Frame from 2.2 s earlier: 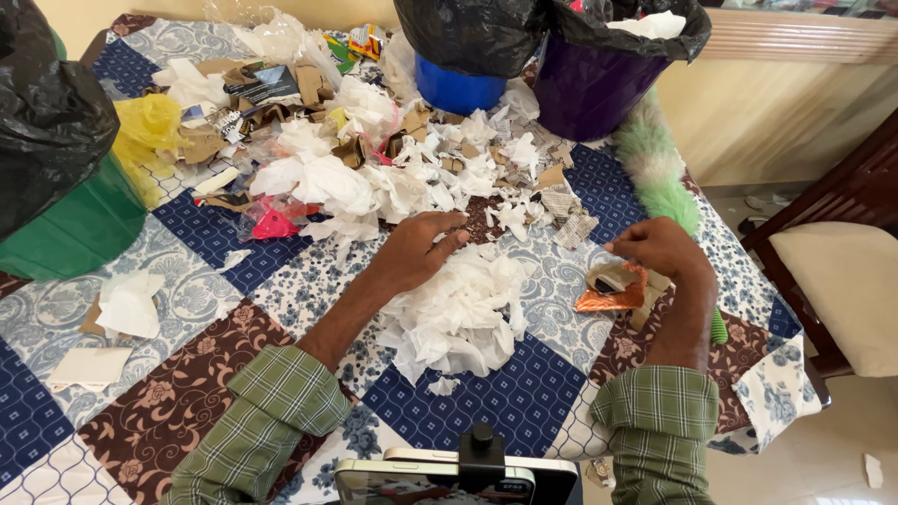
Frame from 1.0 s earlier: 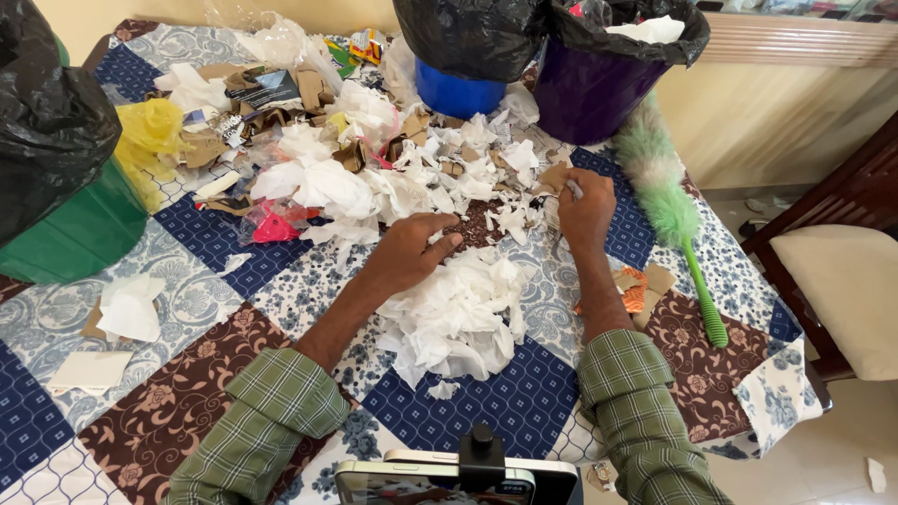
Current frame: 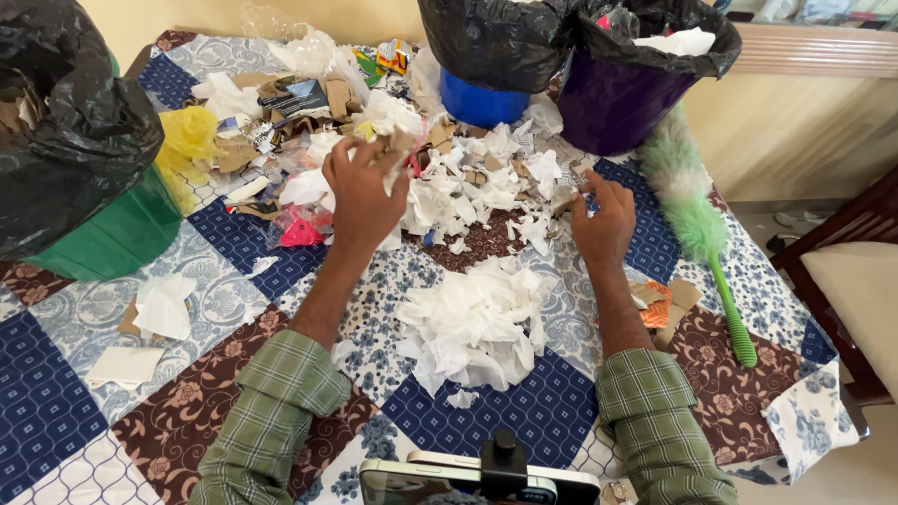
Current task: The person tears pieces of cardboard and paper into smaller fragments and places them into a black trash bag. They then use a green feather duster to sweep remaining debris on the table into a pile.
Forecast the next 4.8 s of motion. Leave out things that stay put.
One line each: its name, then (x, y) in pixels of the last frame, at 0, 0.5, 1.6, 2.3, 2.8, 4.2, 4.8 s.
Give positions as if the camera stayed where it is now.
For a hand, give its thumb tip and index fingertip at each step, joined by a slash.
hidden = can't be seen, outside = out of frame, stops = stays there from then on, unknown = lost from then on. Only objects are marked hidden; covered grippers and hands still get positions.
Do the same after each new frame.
small brown cardboard scrap: (575, 202) (567, 201) (503, 233) hidden hidden hidden hidden
torn brown cardboard piece: (393, 146) (429, 159) (499, 208) (637, 276) stops
large white tissue piece: (371, 189) (371, 189) (371, 189) (371, 189) (371, 189) (371, 189) (337, 188)
left hand: (406, 178)/(398, 156) (418, 163)/(414, 148) (489, 222)/(495, 197) (484, 218)/(492, 198) (483, 222)/(492, 205) (423, 208)/(426, 200) (395, 208)/(411, 186)
right hand: (577, 196)/(586, 174) (555, 197)/(561, 176) (518, 209)/(517, 204) (659, 258)/(670, 258) (605, 249)/(612, 240) (521, 230)/(514, 229) (506, 240)/(503, 230)

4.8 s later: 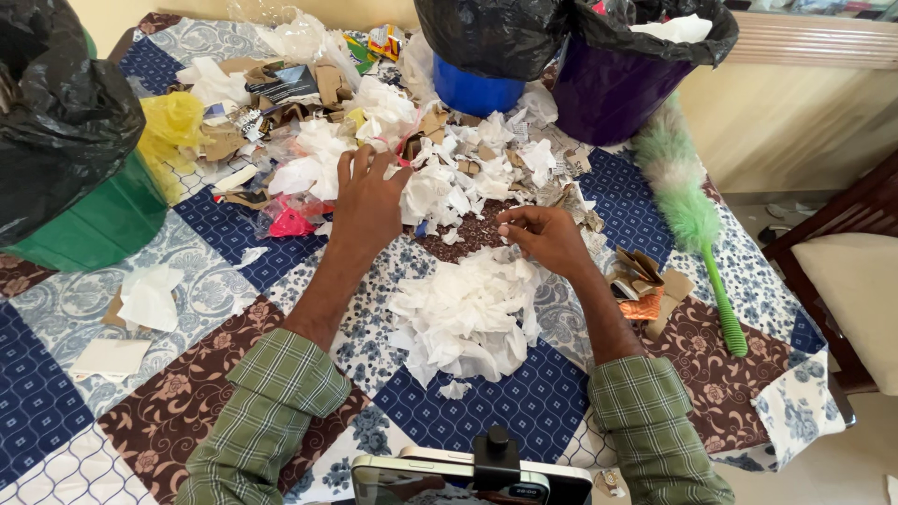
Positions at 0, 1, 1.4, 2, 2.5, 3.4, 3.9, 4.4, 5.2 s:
large white tissue piece: (328, 180) (374, 210) (413, 261) (430, 276) (443, 287) hidden hidden hidden hidden
crumpled white tissue piece: hidden hidden hidden (416, 193) (416, 193) (418, 195) (448, 166) (482, 169) (473, 263)
left hand: (390, 199)/(406, 177) (477, 217)/(474, 212) (450, 233)/(448, 220) (415, 277)/(418, 255) (427, 294)/(416, 293) (430, 233)/(432, 189) (443, 204)/(437, 171) (447, 194)/(457, 179) (436, 261)/(413, 264)
right hand: (503, 233)/(500, 222) (498, 228)/(495, 206) (505, 241)/(501, 237) (491, 247)/(489, 240) (460, 293)/(446, 256) (446, 323)/(424, 296) (476, 240)/(469, 217) (498, 217)/(518, 172) (510, 253)/(500, 250)

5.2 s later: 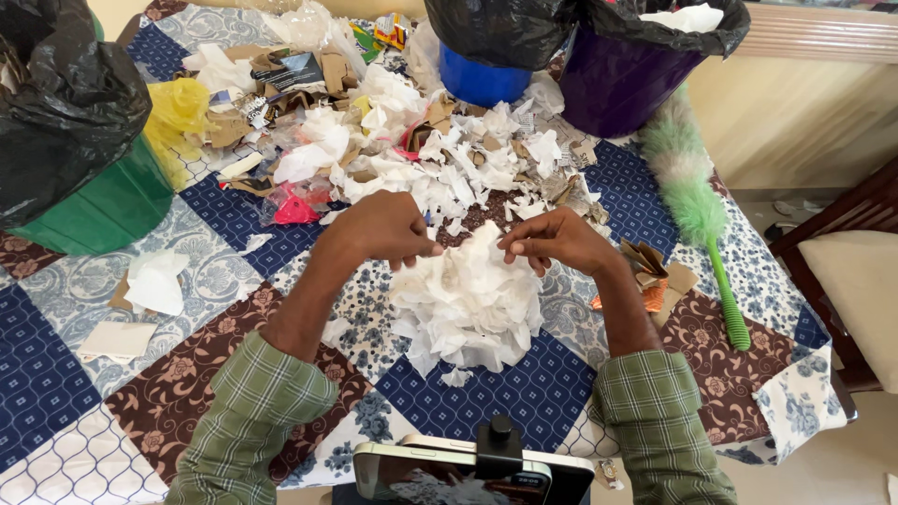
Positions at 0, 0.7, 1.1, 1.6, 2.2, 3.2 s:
crumpled white tissue piece: (477, 255) (494, 267) hidden hidden hidden hidden
small white paper scrap: hidden (428, 237) (428, 237) (428, 237) (429, 237) (484, 218)
left hand: (440, 252)/(417, 255) (519, 338)/(518, 277) (497, 354)/(524, 290) (501, 273)/(515, 258) (423, 245)/(427, 234) (466, 226)/(471, 218)
right hand: (515, 245)/(504, 242) (525, 227)/(524, 219) (533, 229)/(507, 208) (508, 238)/(498, 227) (486, 243)/(471, 238) (495, 229)/(492, 205)

